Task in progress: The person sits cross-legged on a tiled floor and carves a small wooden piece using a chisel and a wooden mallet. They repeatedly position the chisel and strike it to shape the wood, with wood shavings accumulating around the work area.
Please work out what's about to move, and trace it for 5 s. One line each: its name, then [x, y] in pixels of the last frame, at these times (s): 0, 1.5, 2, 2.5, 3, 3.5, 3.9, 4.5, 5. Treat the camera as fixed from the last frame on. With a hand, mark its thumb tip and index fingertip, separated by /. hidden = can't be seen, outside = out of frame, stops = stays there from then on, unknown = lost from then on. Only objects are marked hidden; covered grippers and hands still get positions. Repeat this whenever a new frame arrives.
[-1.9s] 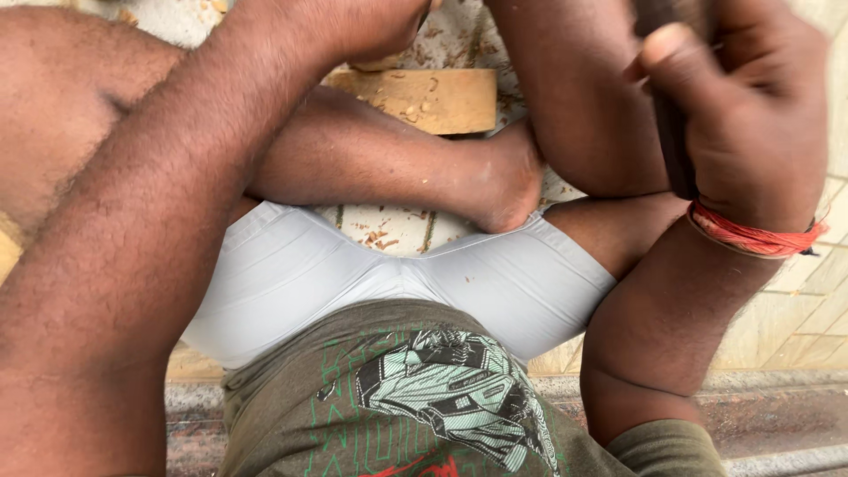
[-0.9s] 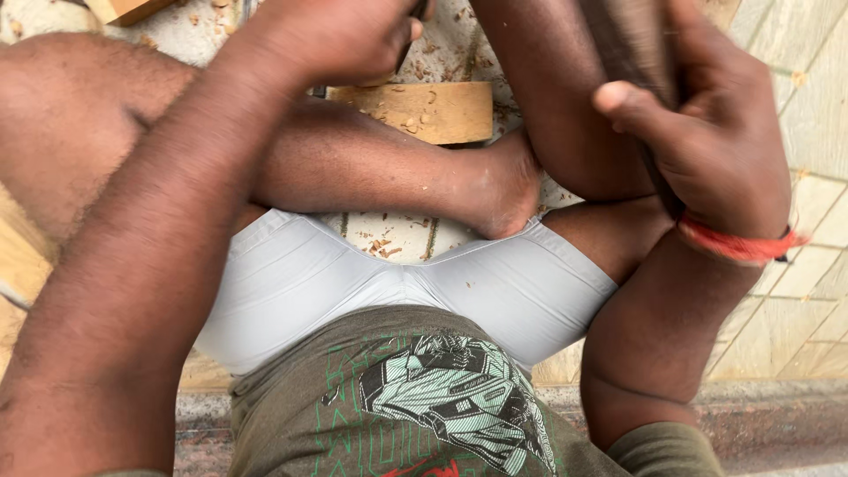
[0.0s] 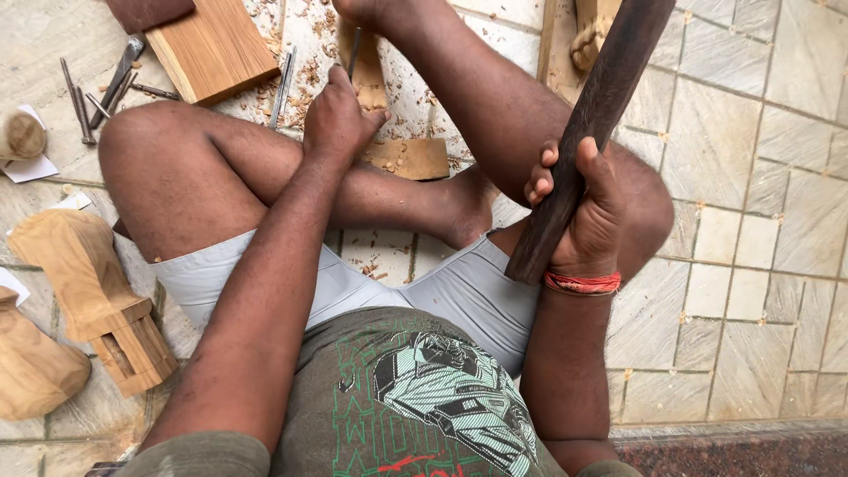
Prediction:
dark wooden mallet bar: [596, 119] [497, 85] [469, 94] [473, 98] [487, 109] [630, 189] [631, 218] stops
dark chisel with flared tip: [352, 60] [364, 128] [364, 117] [359, 117] [355, 117] hidden hidden hidden [279, 98]
carved wooden paw-shaped leg: [364, 66] [378, 111] stops
left hand: [389, 113]/[347, 81] [362, 110]/[358, 116] [367, 122]/[363, 122] [368, 127]/[360, 118] [359, 146]/[359, 117] [271, 100]/[267, 86] [279, 93]/[276, 89] [259, 96]/[250, 95] [310, 106]/[293, 110]
right hand: [592, 147]/[577, 141] [455, 101]/[470, 88] [452, 102]/[464, 94] [441, 124]/[465, 109] [462, 133]/[480, 90] [604, 225]/[616, 200] [619, 229]/[622, 229] stops

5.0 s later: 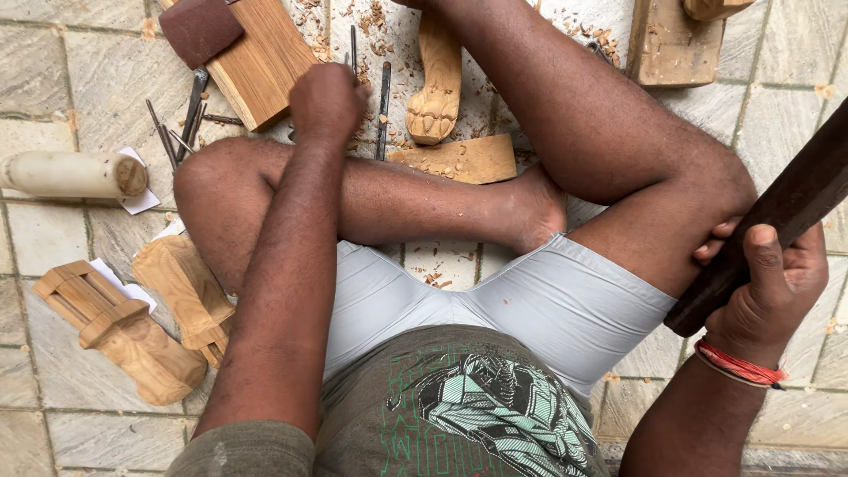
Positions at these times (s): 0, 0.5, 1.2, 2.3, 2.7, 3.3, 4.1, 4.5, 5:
dark wooden mallet bar: [782, 212] [803, 180] [573, 302] [577, 210] [587, 185] [619, 168] [655, 80] [639, 116] [698, 108]
flat steel chisel: [383, 110] [383, 110] [455, 179] [462, 174] [473, 145] [394, 87] [401, 93] [413, 94] [449, 105]
left hand: [373, 96]/[358, 102] [383, 109]/[368, 82] [450, 192]/[456, 185] [459, 196]/[465, 181] [458, 153]/[469, 151] [413, 85]/[421, 89] [412, 100]/[406, 83] [423, 98]/[417, 80] [456, 106]/[447, 102]
right hand: [756, 233]/[757, 234] [753, 229]/[754, 224] [578, 272]/[580, 252] [563, 177]/[578, 177] [590, 156]/[607, 164] [611, 140]/[630, 142] [666, 106]/[710, 113] [654, 111]/[693, 102] [648, 115]/[699, 65]

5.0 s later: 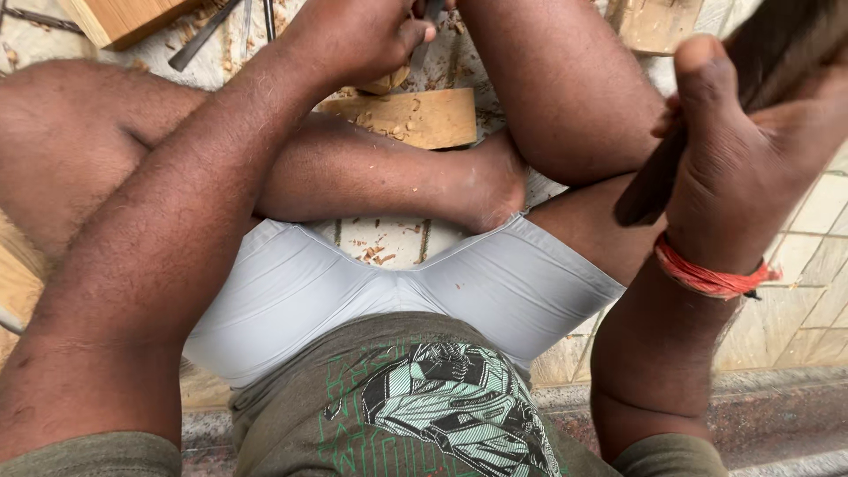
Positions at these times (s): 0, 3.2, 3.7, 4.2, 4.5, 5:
dark wooden mallet bar: [749, 80] [548, 69] [596, 64] [648, 84] [638, 83] [649, 38]
flat steel chisel: [424, 27] hidden hidden [316, 29] [311, 35] outside
right hand: [689, 80]/[763, 28] [547, 87]/outside [558, 97]/outside [649, 55]/[644, 19] [626, 67]/[631, 22] [625, 68]/outside

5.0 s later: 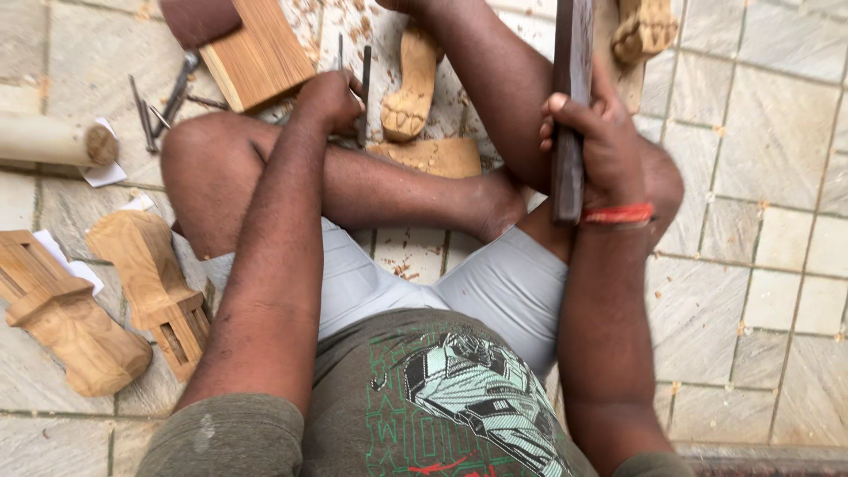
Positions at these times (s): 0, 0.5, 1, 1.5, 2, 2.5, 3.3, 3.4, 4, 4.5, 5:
dark wooden mallet bar: [572, 86] [565, 82] [555, 92] [548, 98] [502, 165] [498, 208] [509, 199] [509, 182] [550, 182] [707, 186] [720, 130]
flat steel chisel: [364, 93] [382, 87] stops
small thin chisel: hidden hidden hidden [372, 70] [403, 156] [411, 151] [414, 148] [412, 146] [361, 54] hidden hidden
left hand: [364, 111]/[362, 96] [331, 83]/[333, 76] [333, 104]/[321, 100] [376, 92]/[366, 76] [395, 157]/[391, 149] [405, 165]/[386, 150] [409, 171]/[399, 156] [405, 173]/[406, 158] [366, 81]/[373, 75] [352, 108]/[352, 100] [384, 104]/[371, 98]
right hand: [556, 104]/[579, 47] [549, 112]/[573, 65] [545, 107]/[565, 62] [533, 110]/[566, 62] [535, 173]/[542, 134] [501, 176]/[505, 171] [512, 170]/[525, 172] [518, 160]/[532, 164] [572, 173]/[588, 165] [652, 205]/[681, 195] [646, 189]/[679, 193]

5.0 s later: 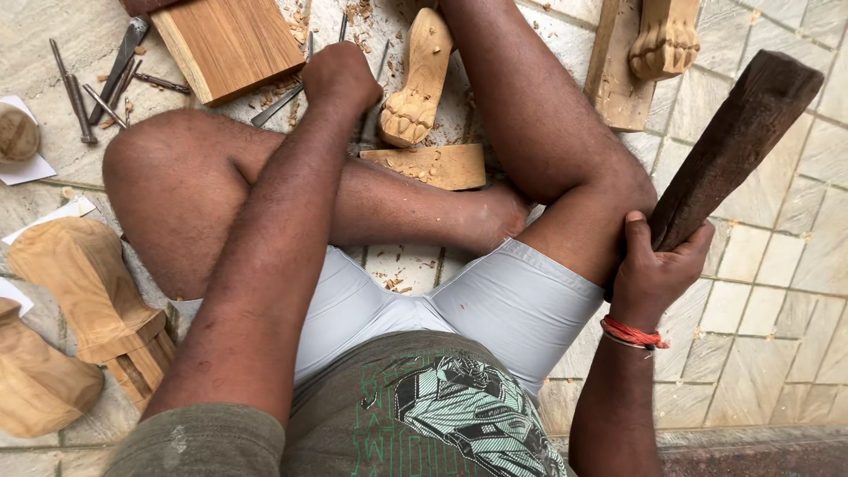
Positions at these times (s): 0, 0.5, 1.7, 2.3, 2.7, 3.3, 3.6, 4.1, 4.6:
dark wooden mallet bar: [716, 166] [720, 166] [554, 117] [545, 124] [532, 115] [470, 107] [596, 153] [692, 222] [645, 200]
flat steel chisel: [378, 80] [416, 77] [437, 73] [426, 84] [423, 85] [417, 74] [383, 58] [423, 93] [394, 65]
carved wooden paw-shaped leg: [419, 80] [419, 80] [419, 80] [419, 80] [419, 80] [419, 80] [419, 80] [428, 70] [435, 98]
left hand: [367, 90]/[352, 81] [419, 70]/[433, 56] [430, 91]/[436, 88] [420, 101]/[429, 95] [420, 102]/[428, 93] [408, 109]/[412, 98] [401, 100]/[382, 71] [440, 143]/[396, 105] [401, 32]/[411, 41]
right hand: [637, 215]/[669, 222] [639, 212]/[673, 215] [529, 150]/[581, 71] [505, 107]/[528, 57] [512, 114]/[542, 57] [454, 160]/[494, 69] [572, 217]/[620, 148] [642, 277]/[683, 225] [598, 248]/[660, 219]

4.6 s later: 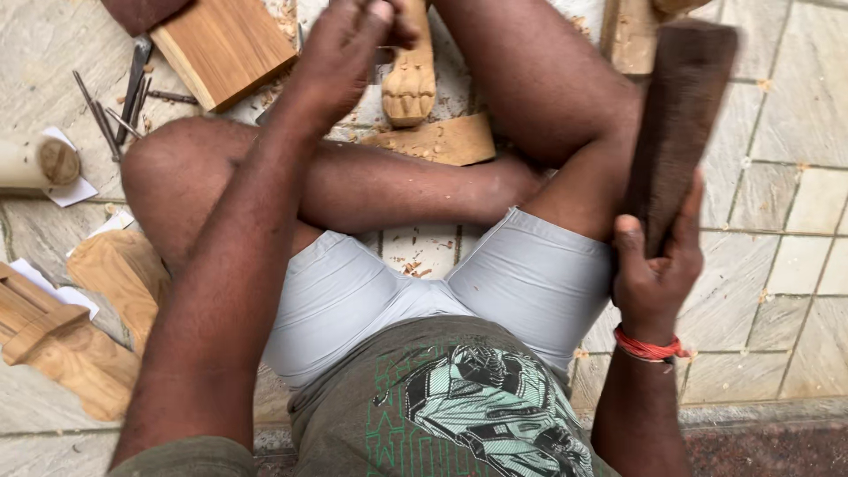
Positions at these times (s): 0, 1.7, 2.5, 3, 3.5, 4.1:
dark wooden mallet bar: [673, 152] hidden [491, 83] [452, 73] [647, 122] [678, 197]
flat steel chisel: [378, 46] [393, 67] [390, 71] [395, 88] [385, 94] [366, 40]
left hand: [379, 9]/[395, 16] [404, 76]/[386, 74] [400, 79]/[387, 79] [402, 99]/[390, 103] [412, 96]/[411, 91] [385, 39]/[384, 36]

